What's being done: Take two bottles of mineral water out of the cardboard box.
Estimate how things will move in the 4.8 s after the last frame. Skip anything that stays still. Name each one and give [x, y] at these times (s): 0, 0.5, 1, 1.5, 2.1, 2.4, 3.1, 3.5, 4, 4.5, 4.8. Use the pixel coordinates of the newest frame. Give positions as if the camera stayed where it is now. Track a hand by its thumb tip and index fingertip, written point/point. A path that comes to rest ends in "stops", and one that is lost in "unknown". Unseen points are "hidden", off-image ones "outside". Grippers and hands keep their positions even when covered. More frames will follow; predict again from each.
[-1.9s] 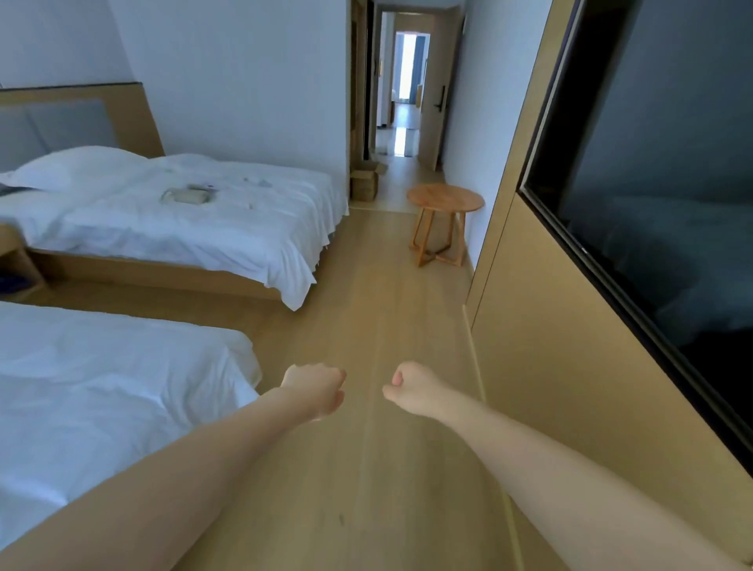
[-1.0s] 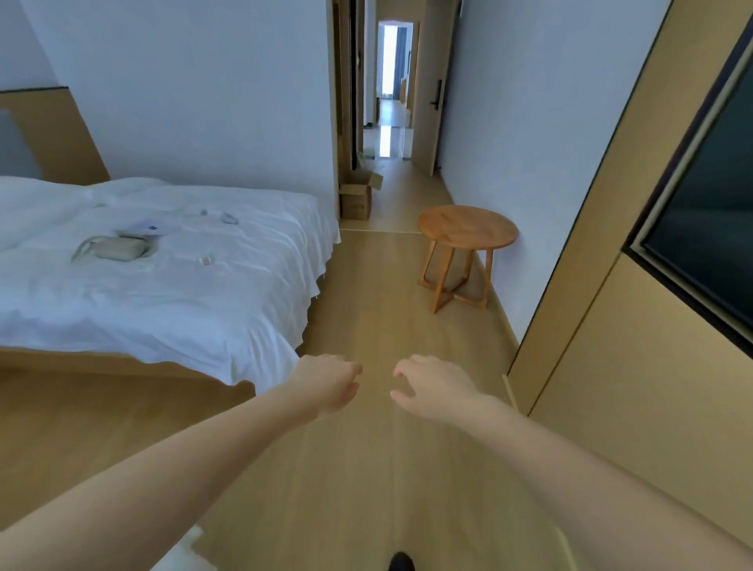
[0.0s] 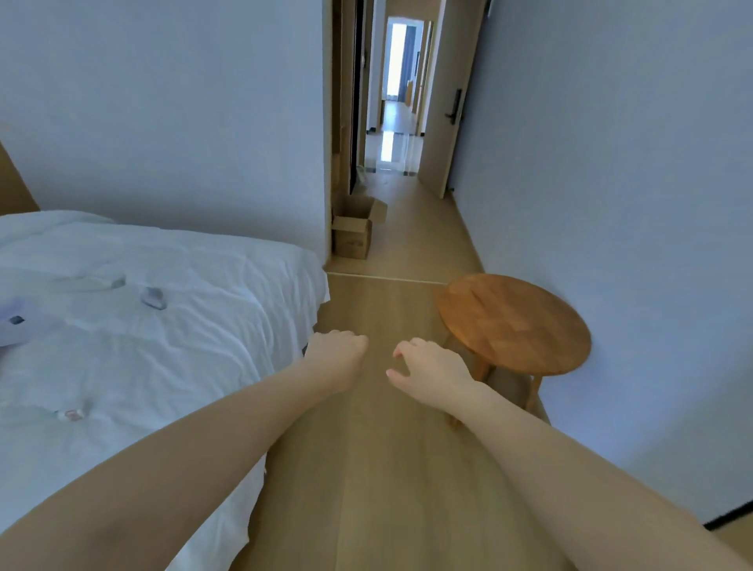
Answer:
left hand: [354, 348]/[351, 355] [392, 243]/[394, 245] [380, 210]/[380, 213] [386, 180]/[385, 182] [383, 155]/[382, 157] [377, 146]/[376, 149] [364, 141]/[365, 145] [352, 147]/[352, 150] [354, 163]/[353, 167] [355, 187]/[356, 191] [360, 212]/[361, 215]
right hand: [386, 366]/[395, 351] [414, 244]/[418, 242] [402, 209]/[407, 210] [398, 180]/[403, 182] [395, 152]/[398, 153] [390, 145]/[393, 147] [377, 141]/[379, 141] [363, 146]/[365, 148] [360, 163]/[359, 165] [359, 188]/[360, 188] [363, 214]/[362, 217]

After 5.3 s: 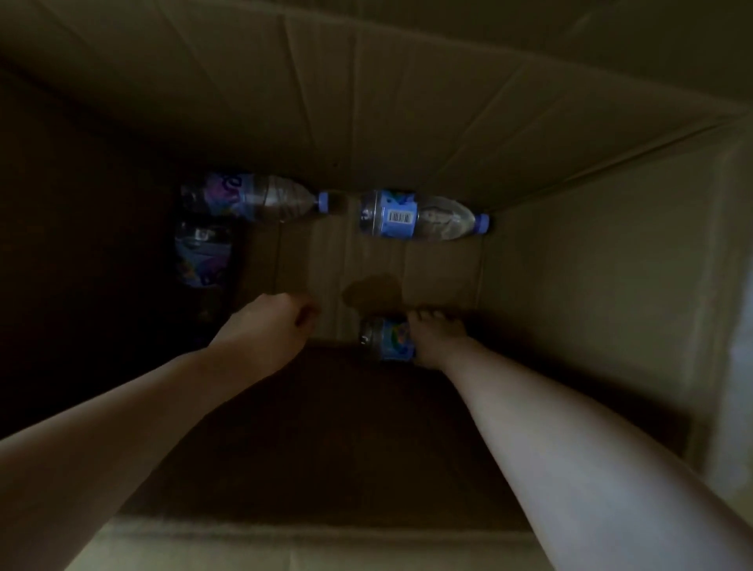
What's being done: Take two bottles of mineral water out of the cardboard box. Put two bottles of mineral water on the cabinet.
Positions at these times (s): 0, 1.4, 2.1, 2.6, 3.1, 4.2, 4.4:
clear water bottle with blue cap: [402, 339] [274, 293] [278, 292] [201, 310] hidden hidden hidden
clear water bottle with blue cap: [421, 218] [420, 216] [389, 253] [355, 294] [26, 472] hidden hidden
left hand: [312, 309]/[318, 311] [296, 324]/[257, 297] [299, 321]/[261, 296] [247, 332]/[188, 307] unknown
right hand: [411, 354]/[411, 316] [405, 197]/[410, 224] unknown

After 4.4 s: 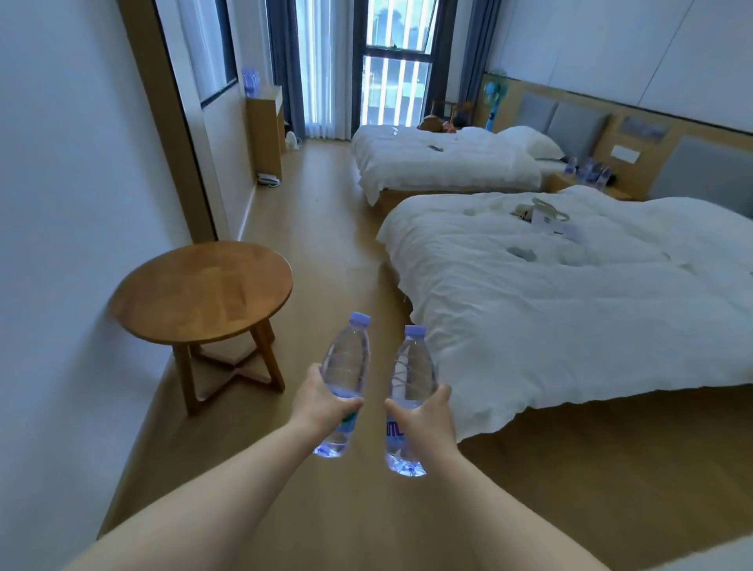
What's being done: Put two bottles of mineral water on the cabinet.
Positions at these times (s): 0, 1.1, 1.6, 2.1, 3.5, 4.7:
clear water bottle with blue cap: [342, 383] [312, 192] [314, 158] [317, 141] [304, 106] [292, 85]
clear water bottle with blue cap: [411, 400] [346, 188] [343, 160] [341, 137] [320, 105] [303, 86]
left hand: [367, 398]/[337, 371] [323, 194]/[308, 191] [322, 161]/[311, 157] [324, 142]/[313, 141] [310, 106]/[301, 107] [297, 84]/[290, 87]
right hand: [383, 398]/[421, 386] [334, 188]/[350, 184] [334, 159]/[346, 157] [334, 136]/[344, 136] [316, 104]/[322, 104] [300, 85]/[304, 85]

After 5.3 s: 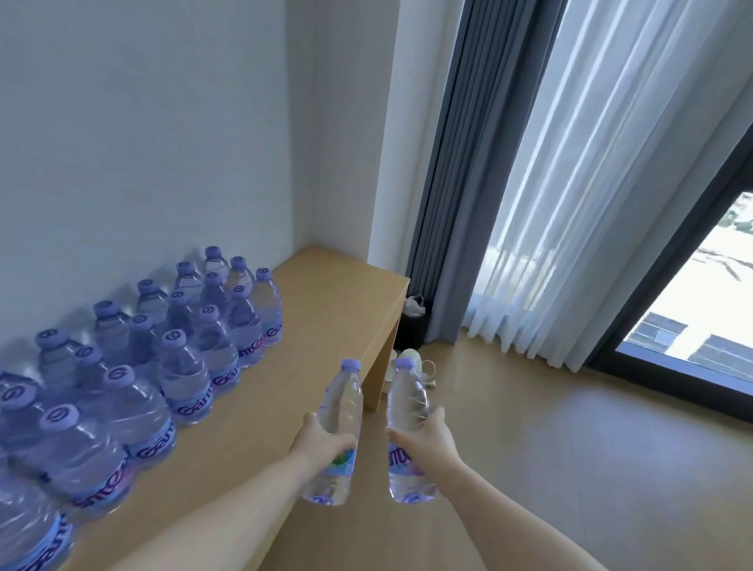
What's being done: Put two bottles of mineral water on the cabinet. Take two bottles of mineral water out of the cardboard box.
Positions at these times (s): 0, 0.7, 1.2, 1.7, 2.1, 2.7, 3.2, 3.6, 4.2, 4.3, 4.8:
clear water bottle with blue cap: [337, 432] [333, 317] [313, 285] [282, 264] [265, 263] [250, 265] [250, 264] [252, 265] [252, 265] [252, 265] hidden
clear water bottle with blue cap: [408, 431] [363, 307] [331, 276] [295, 263] [278, 259] [265, 259] [261, 262] [265, 263] [265, 263] [265, 263] hidden
left hand: [356, 442]/[329, 427] [353, 312]/[326, 319] [318, 268]/[304, 285] [288, 265]/[274, 264] [279, 261]/[251, 271] [261, 272]/[245, 270] [263, 268]/[248, 273] [290, 300]/[283, 303] [308, 454]/[299, 457] [309, 515]/[301, 522] outside
right hand: [388, 430]/[419, 416] [357, 311]/[361, 303] [328, 282]/[329, 274] [299, 269]/[289, 262] [283, 259]/[280, 260] [273, 264]/[265, 256] [277, 271]/[273, 266] [292, 287]/[299, 282] [303, 417]/[295, 419] [302, 461]/[289, 462] outside

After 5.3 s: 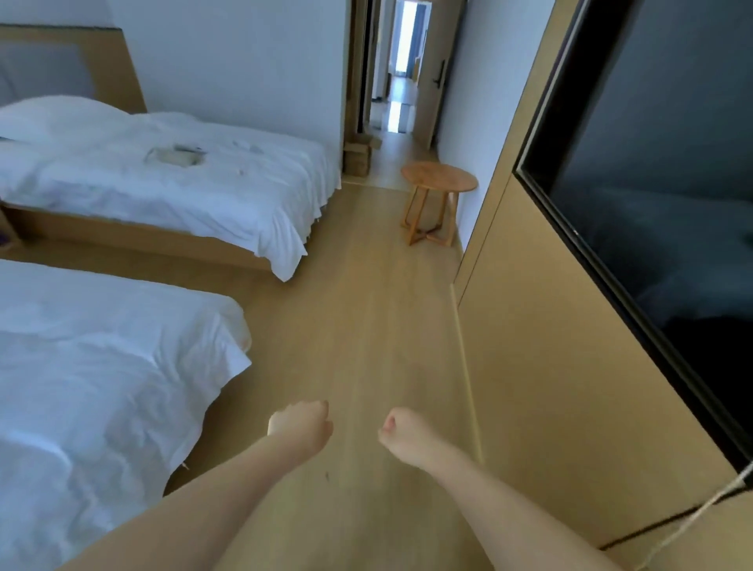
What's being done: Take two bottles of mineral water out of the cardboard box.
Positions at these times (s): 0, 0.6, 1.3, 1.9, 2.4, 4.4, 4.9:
left hand: [325, 416]/[320, 418] [337, 250]/[333, 256] [348, 179]/[348, 182] [357, 150]/[357, 151] [362, 133]/[362, 131] unknown
right hand: [381, 429]/[385, 431] [365, 260]/[370, 265] [370, 177]/[373, 182] [371, 146]/[375, 151] [382, 128]/[384, 131] unknown

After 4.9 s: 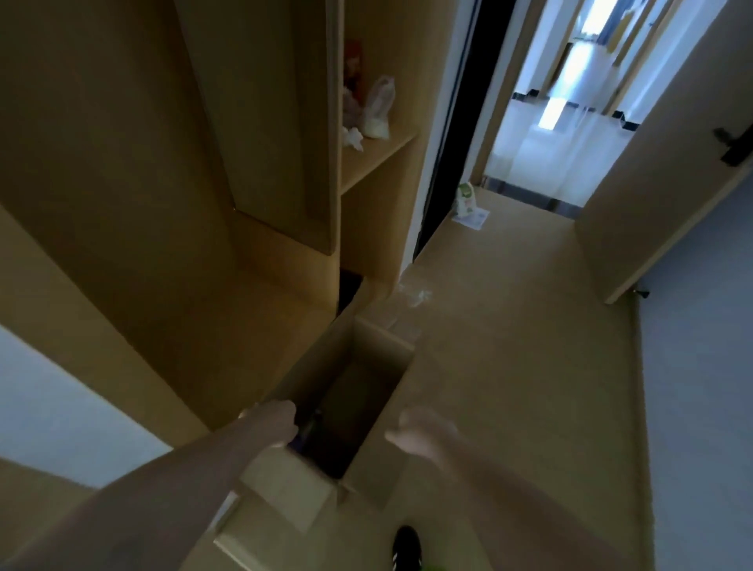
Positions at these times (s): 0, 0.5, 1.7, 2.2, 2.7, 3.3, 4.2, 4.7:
clear water bottle with blue cap: hidden [311, 465] [311, 465] [313, 462] [334, 443] [324, 420] [332, 439] hidden

